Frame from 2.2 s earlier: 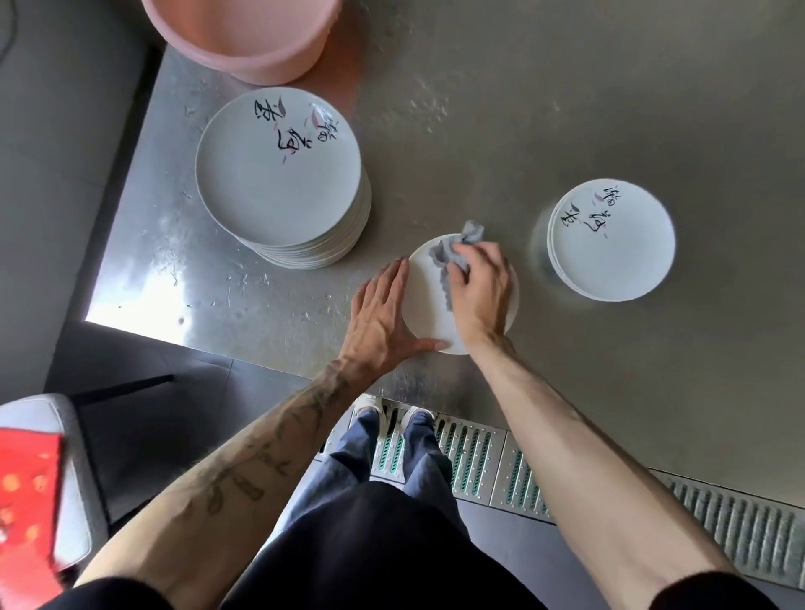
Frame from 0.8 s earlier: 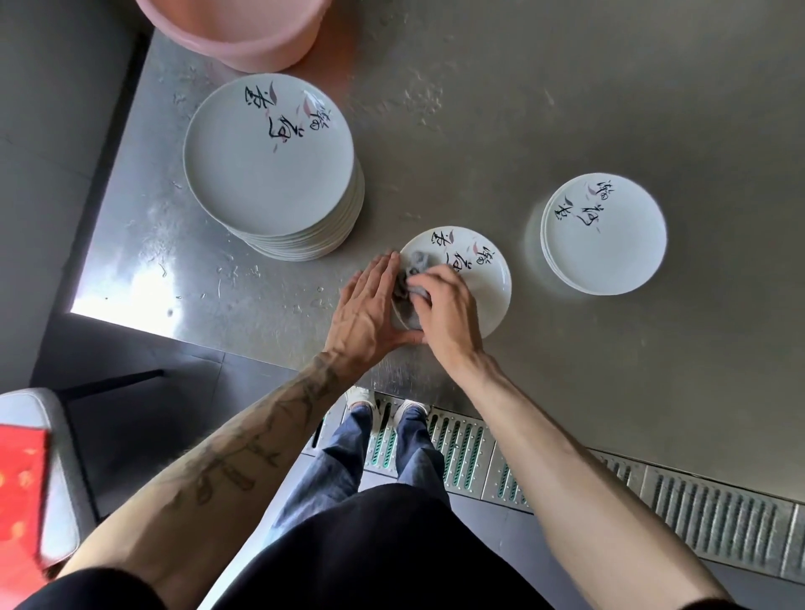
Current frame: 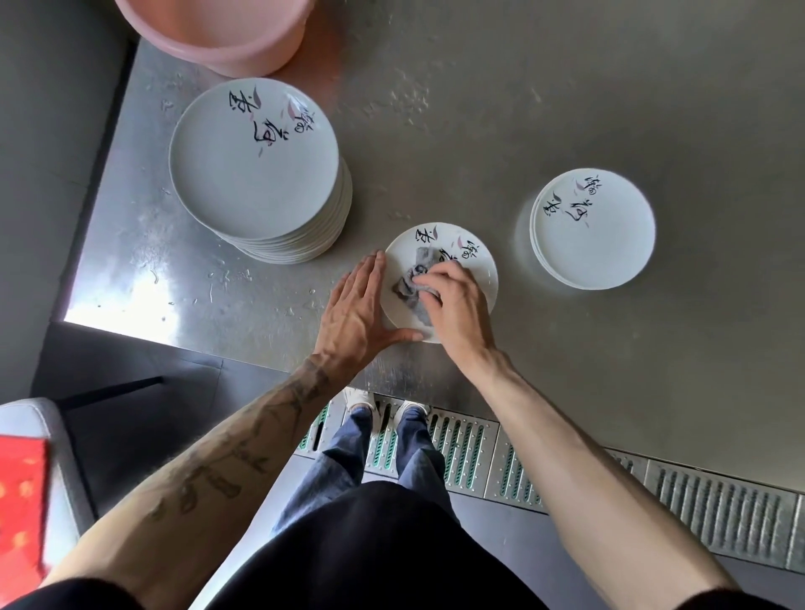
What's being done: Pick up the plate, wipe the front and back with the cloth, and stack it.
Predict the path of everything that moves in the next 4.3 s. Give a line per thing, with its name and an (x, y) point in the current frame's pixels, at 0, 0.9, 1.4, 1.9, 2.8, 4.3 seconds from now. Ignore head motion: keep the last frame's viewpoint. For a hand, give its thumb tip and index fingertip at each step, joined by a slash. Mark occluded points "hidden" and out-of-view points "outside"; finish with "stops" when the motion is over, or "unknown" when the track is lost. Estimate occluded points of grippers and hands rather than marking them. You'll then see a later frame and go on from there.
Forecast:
gray cloth: (420, 282) (457, 279) (445, 320) (399, 303) (463, 286) (482, 276)
right hand: (427, 297)/(418, 283) (475, 309)/(462, 296) (456, 327)/(448, 319) (410, 317)/(400, 306) (473, 311)/(466, 298) (490, 305)/(489, 287)

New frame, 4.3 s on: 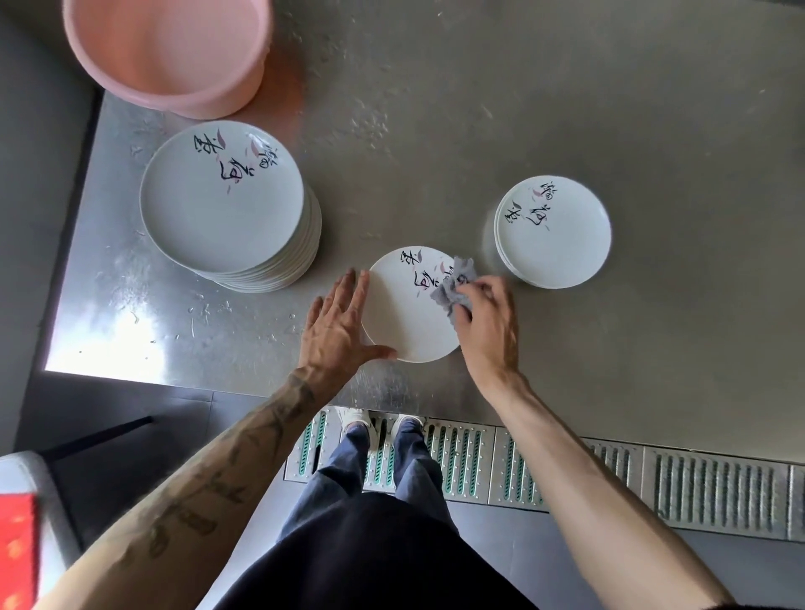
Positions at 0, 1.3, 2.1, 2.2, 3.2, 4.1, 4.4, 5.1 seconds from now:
white plate with calligraphy: (416, 304) (440, 295) (432, 313) (431, 314) (434, 318) (421, 303) (418, 290) (414, 287)
gray cloth: (454, 285) (401, 258) (476, 261) (438, 251) (378, 271) (419, 280) (409, 290) (441, 253)
left hand: (396, 355)/(360, 269) (419, 291)/(409, 318) (381, 304)/(409, 311) (385, 303)/(413, 311) (384, 306)/(409, 317) (373, 302)/(400, 301) (364, 291)/(394, 290) (360, 285)/(389, 280)
right hand: (465, 312)/(462, 295) (438, 285)/(424, 253) (483, 279)/(483, 251) (457, 273)/(452, 242) (415, 285)/(396, 263) (440, 312)/(429, 281) (434, 324)/(426, 295) (466, 285)/(456, 253)

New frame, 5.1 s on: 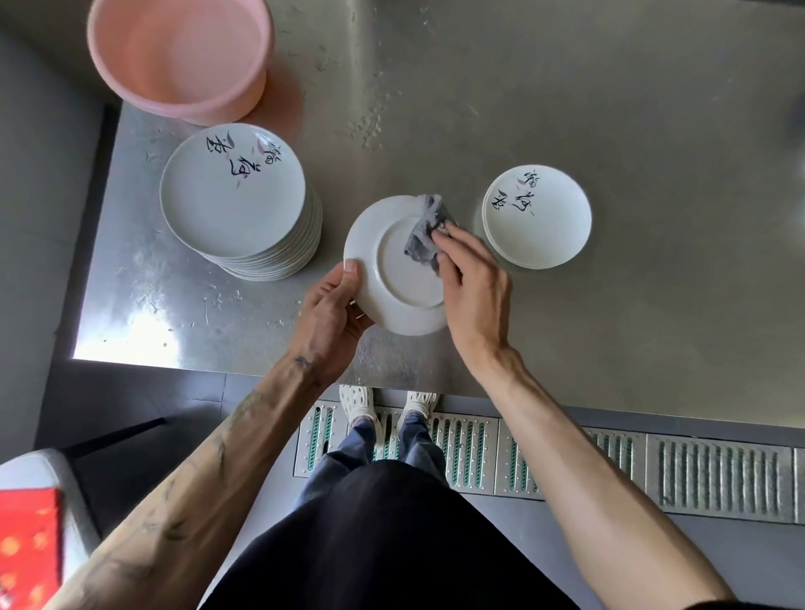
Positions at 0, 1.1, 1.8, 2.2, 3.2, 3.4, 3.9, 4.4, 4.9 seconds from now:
white plate with calligraphy: (405, 265) (398, 257) (405, 288) (414, 294) (454, 284) (467, 265) (522, 236) (539, 216) (541, 217)
gray cloth: (428, 233) (414, 282) (381, 228) (368, 245) (512, 293) (534, 297) (575, 273) (592, 247) (592, 254)
left hand: (356, 264)/(382, 259) (346, 265)/(369, 255) (356, 280)/(381, 282) (366, 284)/(387, 298) (436, 305)/(445, 294) (430, 306)/(441, 277) (486, 287)/(461, 215) (503, 261)/(479, 199) (504, 256)/(481, 200)
right hand: (452, 261)/(441, 232) (430, 312)/(430, 288) (420, 245)/(399, 220) (404, 256)/(381, 232) (514, 272)/(512, 266) (526, 287)/(527, 280) (565, 272)/(571, 259) (584, 248)/(590, 235) (589, 257)/(600, 246)

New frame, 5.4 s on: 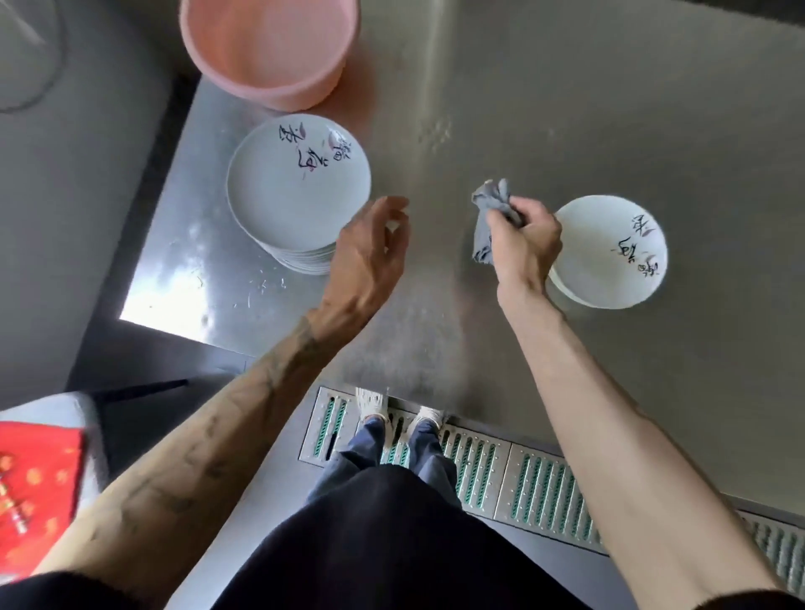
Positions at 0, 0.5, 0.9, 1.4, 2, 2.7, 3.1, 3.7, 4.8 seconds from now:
white plate with calligraphy: (298, 182) (290, 184) (329, 186) (442, 295) stops
gray cloth: (492, 214) (362, 177) (409, 181) (504, 297) (459, 271) (452, 251) (411, 263) (423, 263) (415, 284)
left hand: (401, 222)/(399, 206) (238, 204)/(222, 194) (265, 206)/(255, 176) (393, 309)/(389, 275) (440, 345)/(388, 269) stops
right hand: (493, 215)/(498, 202) (361, 190)/(362, 174) (412, 203)/(405, 183) (500, 312)/(502, 293) (459, 292)/(458, 273) (455, 278)/(451, 259) (413, 290)/(408, 273) (425, 285)/(420, 268) (421, 306)/(412, 296)

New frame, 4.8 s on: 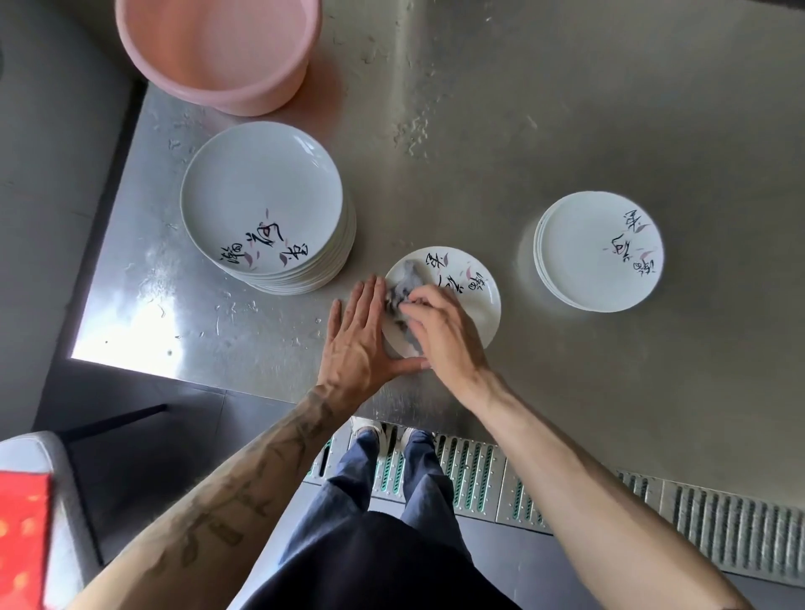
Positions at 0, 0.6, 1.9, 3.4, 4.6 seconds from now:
gray cloth: (405, 299) (402, 313) (416, 320) (445, 270) (474, 353)
left hand: (432, 360)/(376, 280) (430, 359)/(380, 279) (435, 362)/(381, 278) (439, 368)/(388, 275) (435, 369)/(402, 284)
right hand: (413, 323)/(403, 312) (409, 339)/(399, 326) (424, 339)/(413, 325) (470, 296)/(455, 290) (473, 383)/(469, 361)

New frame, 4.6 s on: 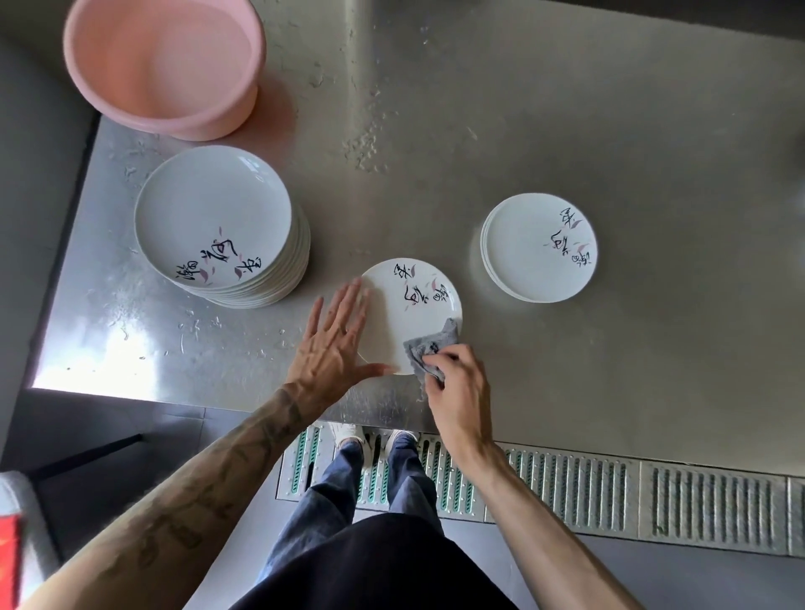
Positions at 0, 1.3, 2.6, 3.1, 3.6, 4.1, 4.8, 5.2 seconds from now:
white plate with calligraphy: (405, 316) (421, 316) (406, 308) (416, 312) (415, 307) (411, 303) (409, 282) (403, 278)
gray cloth: (431, 350) (441, 242) (461, 291) (362, 281) (382, 278) (437, 262) (402, 301) (424, 304)
left hand: (396, 368)/(360, 290) (378, 311)/(398, 324) (355, 300)/(384, 316) (365, 317)/(384, 331) (360, 308)/(384, 312) (360, 297)/(392, 303) (356, 287)/(388, 298) (351, 284)/(383, 288)
right hand: (432, 378)/(427, 358) (460, 281)/(451, 257) (469, 313)/(468, 285) (403, 322)/(375, 292) (422, 322)/(401, 287) (456, 298)/(448, 269) (423, 331)/(413, 307) (424, 339)/(428, 311)

